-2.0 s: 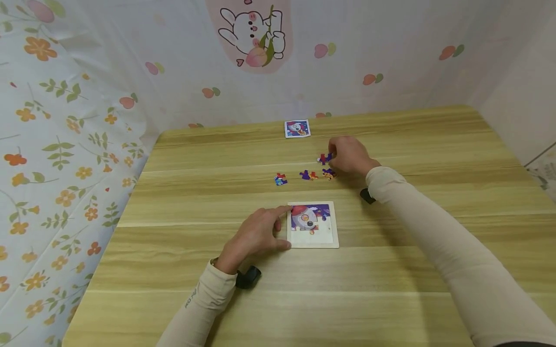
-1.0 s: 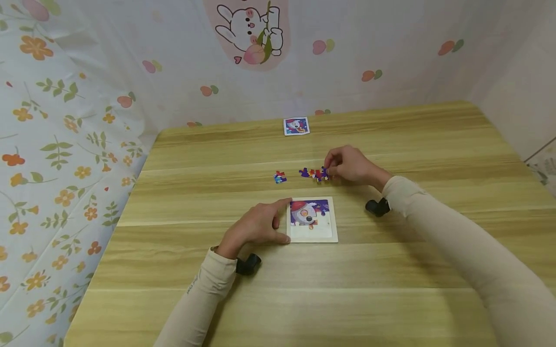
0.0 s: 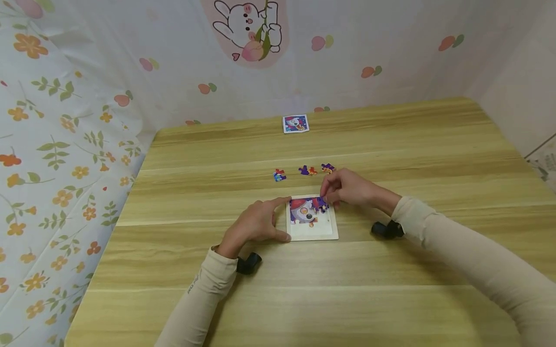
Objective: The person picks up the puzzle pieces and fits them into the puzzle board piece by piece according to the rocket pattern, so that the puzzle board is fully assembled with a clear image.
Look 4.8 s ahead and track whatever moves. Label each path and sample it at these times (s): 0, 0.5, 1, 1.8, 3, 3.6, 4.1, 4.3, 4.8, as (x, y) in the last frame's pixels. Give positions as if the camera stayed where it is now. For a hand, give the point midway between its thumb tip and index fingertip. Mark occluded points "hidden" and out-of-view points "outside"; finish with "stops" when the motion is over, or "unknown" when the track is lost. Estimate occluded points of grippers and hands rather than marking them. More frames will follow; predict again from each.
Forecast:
purple and red puzzle piece: (320, 204) (322, 210) (322, 213) stops
right hand: (327, 200) (331, 206) (331, 210) (328, 211) (325, 211) (323, 218) (324, 217) (324, 217) (308, 198)

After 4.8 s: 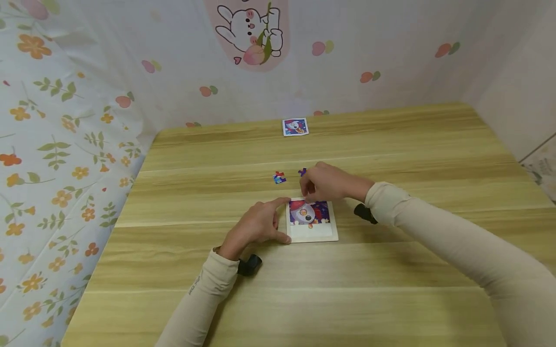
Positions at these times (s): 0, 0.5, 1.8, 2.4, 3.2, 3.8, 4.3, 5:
blue and red puzzle piece: (280, 177) (278, 178) (285, 190) (304, 221) (301, 224) (298, 228) stops
right hand: (308, 200) (286, 179) (289, 187) (306, 218) (306, 226) (307, 232) (305, 234) (302, 231)

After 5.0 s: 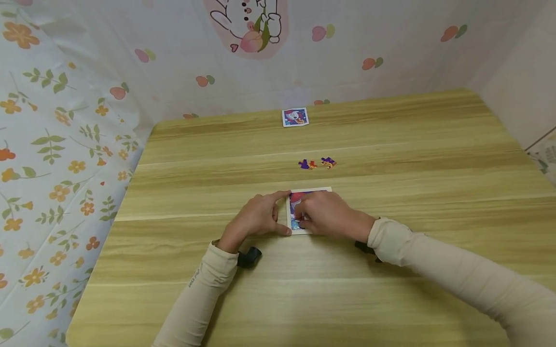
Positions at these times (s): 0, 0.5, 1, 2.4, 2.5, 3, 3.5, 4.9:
purple and orange puzzle piece: (308, 165) (308, 165) (308, 165) (313, 196) (314, 201) (312, 221) stops
right hand: (302, 224) (307, 193) (315, 168) (320, 191) (321, 198) (322, 217) (317, 218) (323, 215)

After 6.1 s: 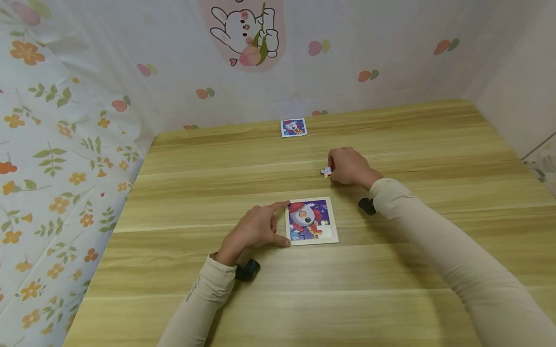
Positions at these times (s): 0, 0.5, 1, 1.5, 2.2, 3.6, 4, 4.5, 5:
purple and yellow puzzle piece: (327, 172) (330, 176) (327, 197) (327, 220) (324, 230) stops
right hand: (337, 172) (332, 175) (332, 199) (331, 222) (329, 232) (327, 233) (328, 230) (330, 229) (330, 223)

